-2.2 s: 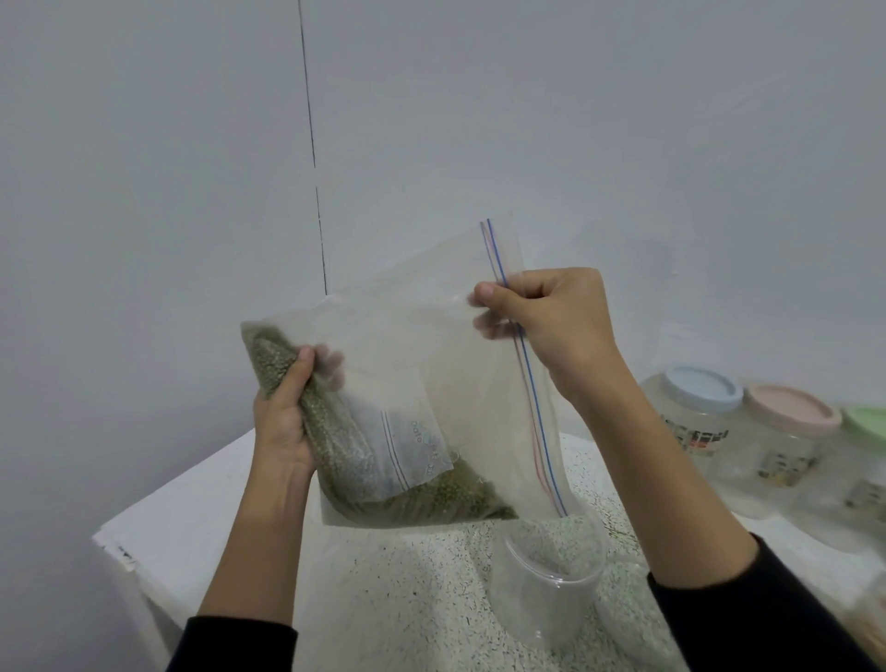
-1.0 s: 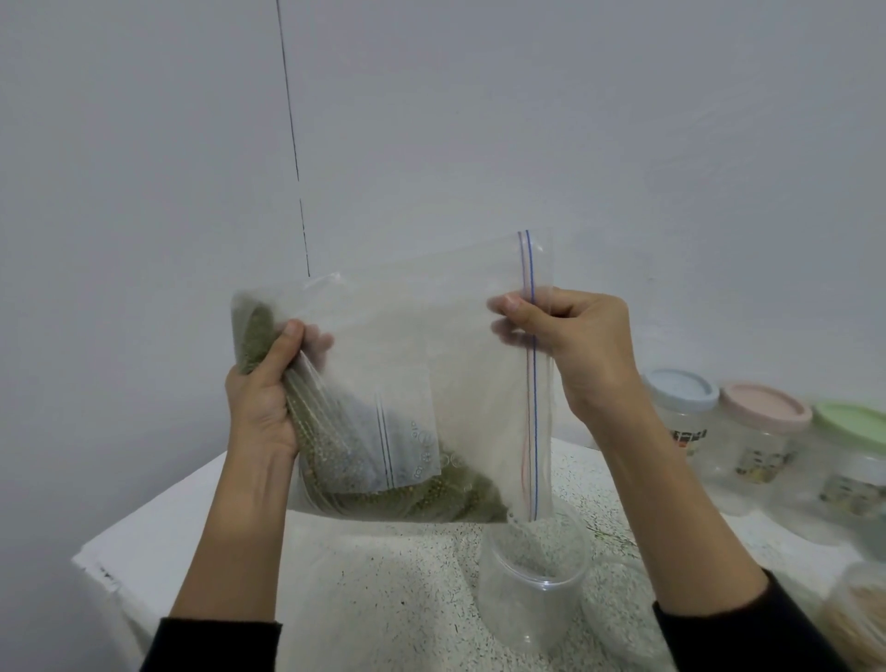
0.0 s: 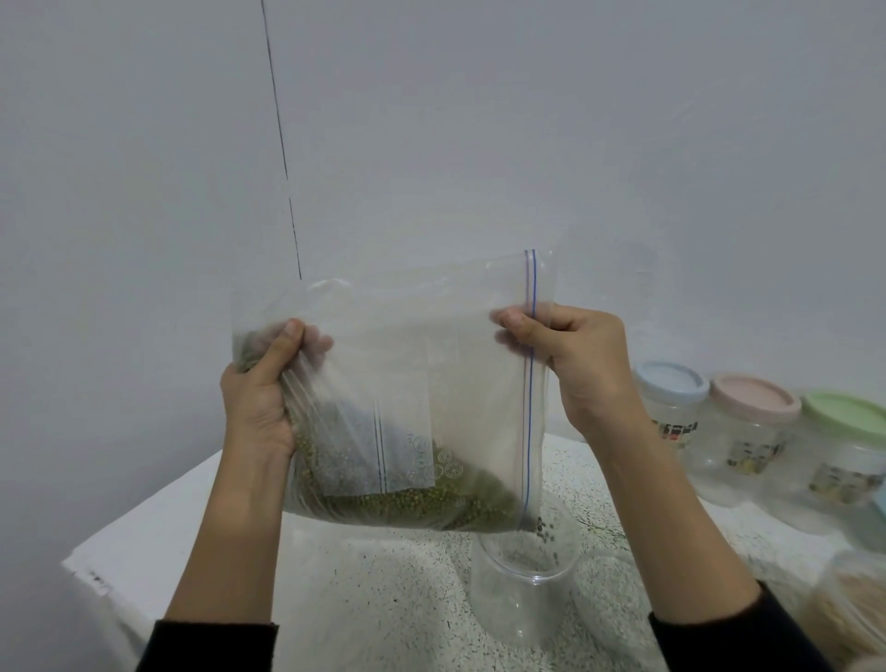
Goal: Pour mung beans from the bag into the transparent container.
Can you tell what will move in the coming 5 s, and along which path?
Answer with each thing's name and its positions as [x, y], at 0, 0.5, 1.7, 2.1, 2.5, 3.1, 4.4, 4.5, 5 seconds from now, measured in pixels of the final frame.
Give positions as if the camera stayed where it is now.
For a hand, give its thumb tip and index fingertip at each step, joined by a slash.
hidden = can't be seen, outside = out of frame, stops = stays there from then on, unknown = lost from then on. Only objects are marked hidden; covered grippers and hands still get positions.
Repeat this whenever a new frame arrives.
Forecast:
clear zip bag of mung beans: [400, 398] [401, 399] [407, 402] [410, 398] [405, 392] [398, 388] [380, 384] stops
left hand: [302, 322]/[303, 331] [303, 323]/[307, 328] [312, 328]/[312, 328] [311, 320]/[317, 323] [312, 315]/[308, 319] [296, 309]/[300, 315] [274, 304]/[272, 304] stops

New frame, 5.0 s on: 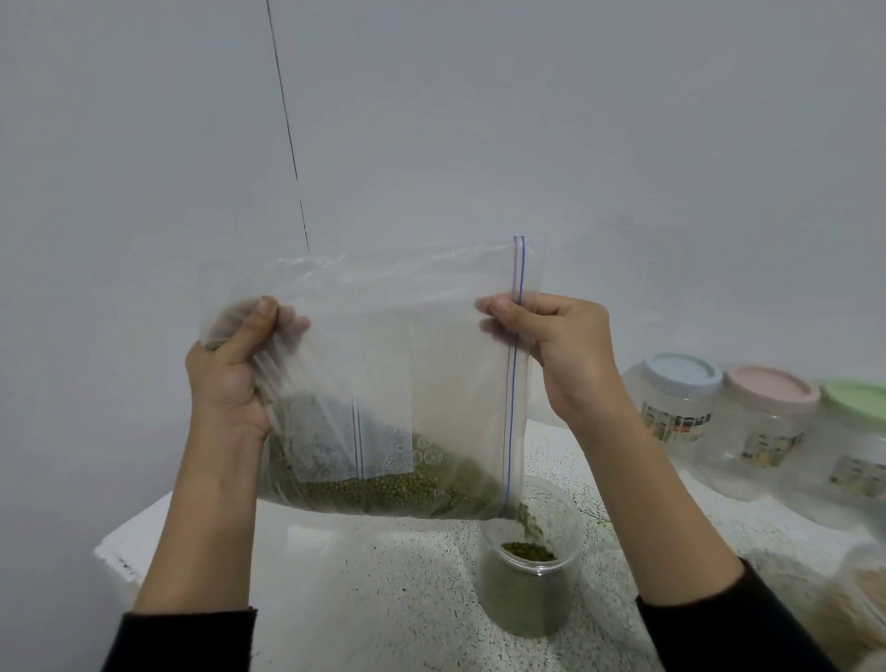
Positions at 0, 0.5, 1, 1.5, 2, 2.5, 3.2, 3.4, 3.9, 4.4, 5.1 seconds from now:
left hand: [274, 305]/[274, 305] [277, 301]/[277, 301] [280, 298]/[280, 300] [285, 296]/[286, 302] [285, 303]/[287, 306] [285, 303]/[289, 305] [288, 303]/[290, 306] [290, 301]/[292, 304] [290, 298]/[292, 301] [282, 288]/[282, 290] [285, 287]/[286, 290]

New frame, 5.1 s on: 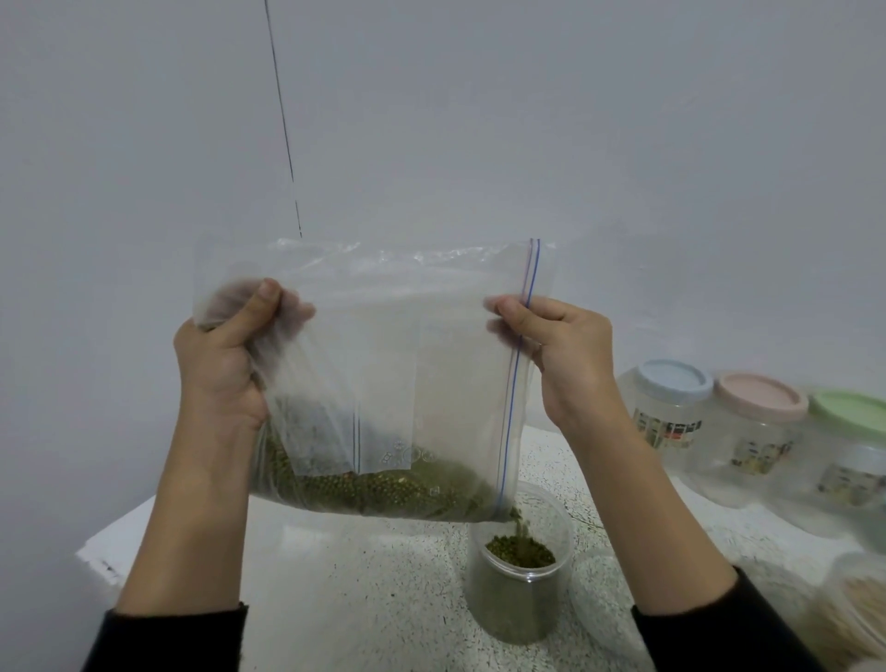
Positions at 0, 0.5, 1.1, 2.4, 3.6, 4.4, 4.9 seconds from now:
clear zip bag of mung beans: [378, 376] [380, 375] [380, 376] [397, 363] [383, 382] stops
left hand: [275, 288]/[276, 291] [278, 286]/[278, 290] [276, 288]/[278, 290] [296, 283]/[296, 284] [280, 289]/[281, 291] stops
right hand: [499, 305]/[497, 299] [503, 305]/[498, 300] [502, 303]/[497, 299] [514, 292]/[509, 287] [514, 312]/[509, 307] [508, 308]/[503, 303] [508, 308]/[503, 304]

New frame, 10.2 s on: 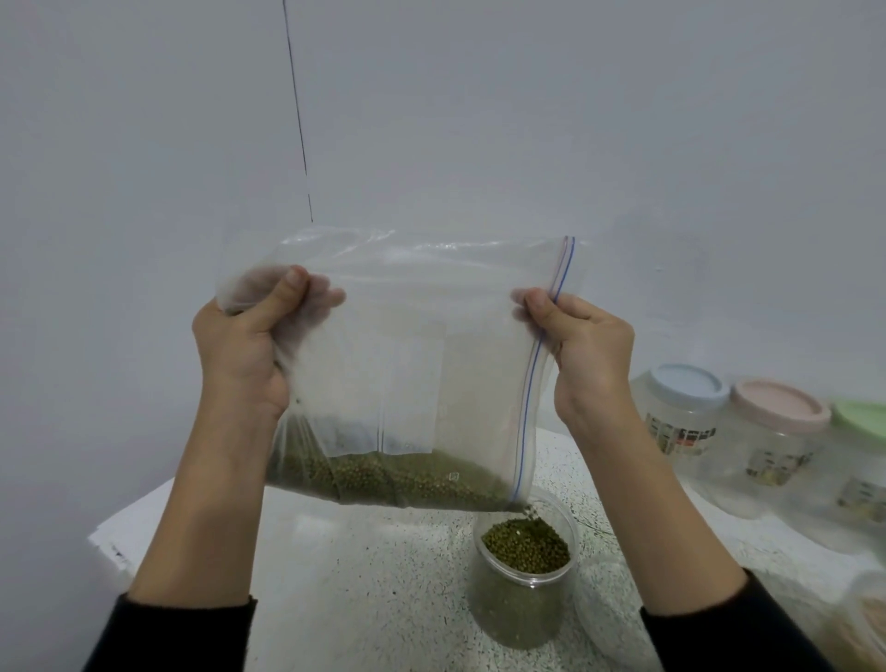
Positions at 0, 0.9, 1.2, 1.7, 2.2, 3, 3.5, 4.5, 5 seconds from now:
clear zip bag of mung beans: [401, 364] [387, 365] [384, 370] [399, 371] stops
left hand: [306, 273]/[307, 278] [289, 265]/[295, 272] [286, 265]/[290, 271] [302, 266]/[304, 271] [307, 264]/[308, 269] [312, 269]/[318, 272] [317, 261]/[321, 265] stops
right hand: [526, 293]/[524, 290] [516, 294]/[514, 292] [517, 301]/[512, 299] [532, 307]/[529, 305] [535, 302]/[530, 300] [528, 305]/[525, 304] [531, 305]/[529, 304] [542, 306]/[537, 306] [542, 311]/[536, 310]

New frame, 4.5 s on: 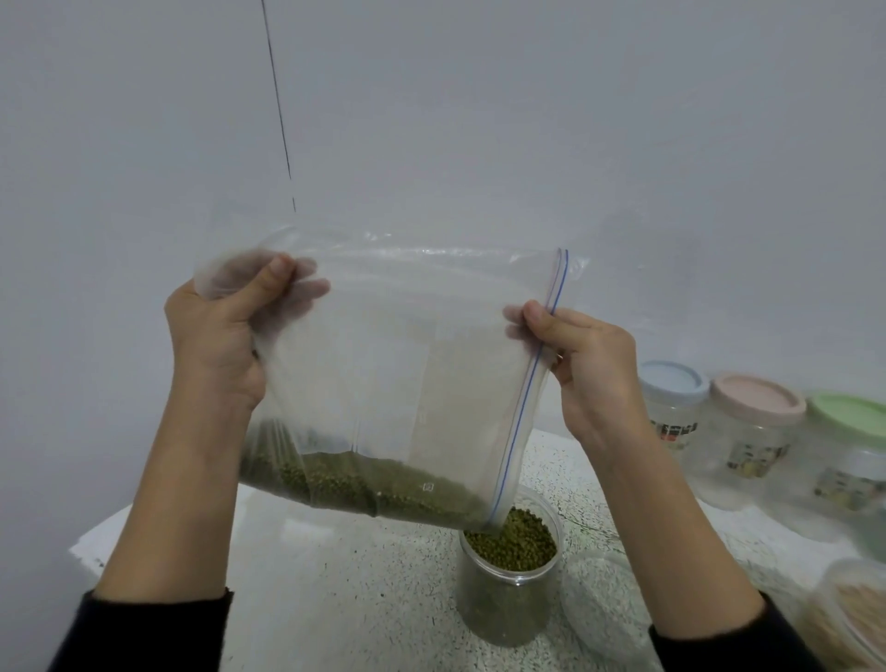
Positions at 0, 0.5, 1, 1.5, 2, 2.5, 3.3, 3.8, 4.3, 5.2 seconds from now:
clear zip bag of mung beans: [382, 370] [383, 372] [383, 368] [386, 368] [378, 368] [389, 364] [390, 366] [375, 370] [333, 390] [338, 439]
left hand: [293, 260]/[297, 264] [294, 261]/[298, 265] [295, 259]/[298, 264] [294, 260]/[298, 267] [287, 257]/[294, 264] [300, 256]/[303, 265] [303, 255]/[306, 264] [280, 259]/[286, 265] [211, 317]/[216, 317] [295, 285]/[289, 261]
right hand: [521, 308]/[516, 307] [520, 312]/[515, 311] [522, 306]/[517, 306] [523, 305]/[518, 305] [514, 312]/[509, 311] [521, 305]/[516, 305] [525, 304]/[520, 303] [512, 308]/[507, 308] [440, 301]/[436, 300] [366, 345]/[370, 347]

